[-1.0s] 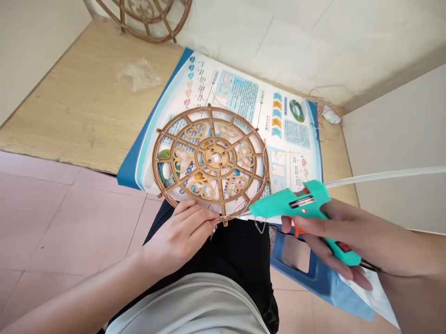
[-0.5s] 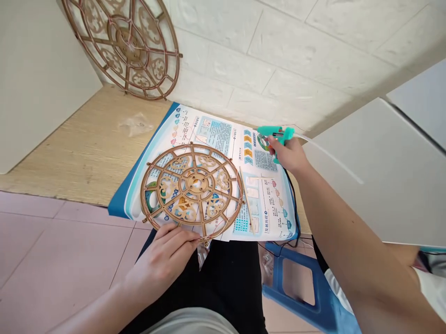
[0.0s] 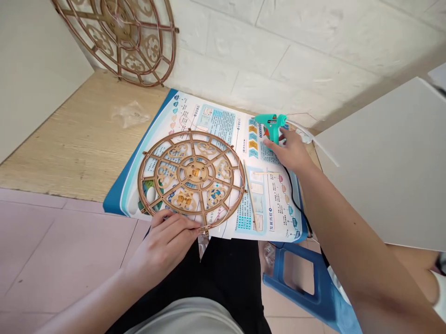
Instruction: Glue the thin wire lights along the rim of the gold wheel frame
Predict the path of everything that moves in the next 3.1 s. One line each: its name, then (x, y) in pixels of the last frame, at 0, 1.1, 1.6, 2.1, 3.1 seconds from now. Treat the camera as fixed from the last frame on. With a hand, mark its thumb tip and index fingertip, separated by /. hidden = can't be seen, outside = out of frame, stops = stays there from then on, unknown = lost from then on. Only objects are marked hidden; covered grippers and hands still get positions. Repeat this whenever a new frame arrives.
teal hot glue gun: (273, 125) (261, 131) stops
long wooden stick: (250, 199) hidden (217, 224) (215, 220) (209, 212)
left hand: (194, 229)/(200, 237) (193, 228)/(197, 229) (192, 229)/(196, 229) stops

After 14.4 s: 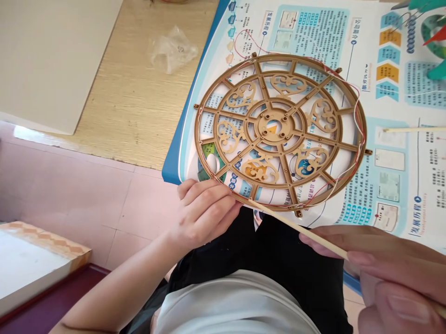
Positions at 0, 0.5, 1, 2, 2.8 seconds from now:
left hand: (236, 198)/(235, 198) (238, 197)/(236, 201) (250, 207)/(260, 211) (310, 214)/(313, 218) (309, 212)/(311, 218)

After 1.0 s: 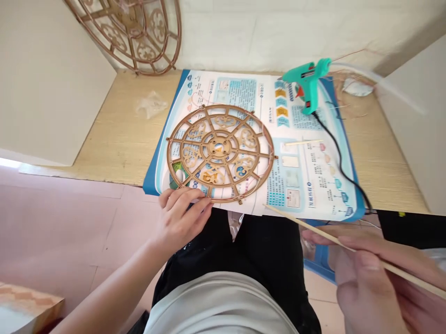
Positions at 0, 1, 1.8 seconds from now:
long wooden stick: (345, 245) (398, 265) (345, 237)
left hand: (206, 201)/(209, 201) (240, 199)/(241, 200) (238, 198)/(237, 200)
right hand: (349, 257)/(342, 244) (345, 246)/(347, 241) (292, 221)/(287, 217)

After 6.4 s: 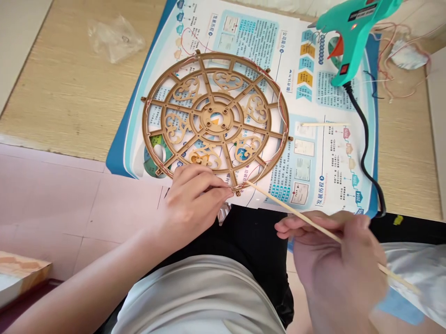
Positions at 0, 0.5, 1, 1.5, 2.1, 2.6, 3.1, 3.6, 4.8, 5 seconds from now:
long wooden stick: (328, 233) (338, 262) (340, 234) (342, 201) (384, 140) hidden outside outside (361, 316) (375, 304)
left hand: (225, 191)/(230, 195) (228, 192)/(232, 196) (227, 192)/(231, 195) (224, 192)/(231, 194) (226, 193)/(227, 201) (289, 296)/(284, 299) (255, 277)/(266, 287) (243, 276)/(253, 292) (236, 231)/(249, 240) (242, 254)/(254, 267)
right hand: (358, 212)/(316, 222) (341, 236)/(311, 236) unknown

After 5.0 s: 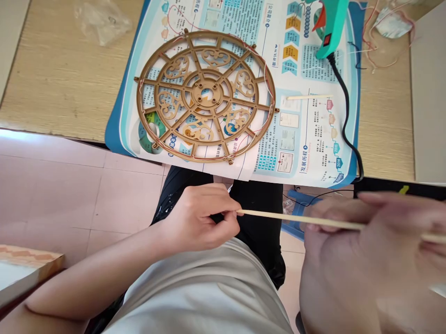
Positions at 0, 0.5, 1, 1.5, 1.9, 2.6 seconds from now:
long wooden stick: (331, 223) (299, 209) (306, 211) (272, 217) (286, 210) (287, 203)
left hand: (231, 208)/(242, 219) (247, 230)/(269, 238) (239, 229)/(247, 249) (249, 241)/(244, 265) (251, 237)/(254, 236) (237, 210)/(227, 228)
right hand: (393, 181)/(355, 202) (333, 171)/(303, 186) (341, 170)/(308, 187) (291, 172)/(274, 189) (312, 168)/(289, 186) (312, 167)/(292, 184)

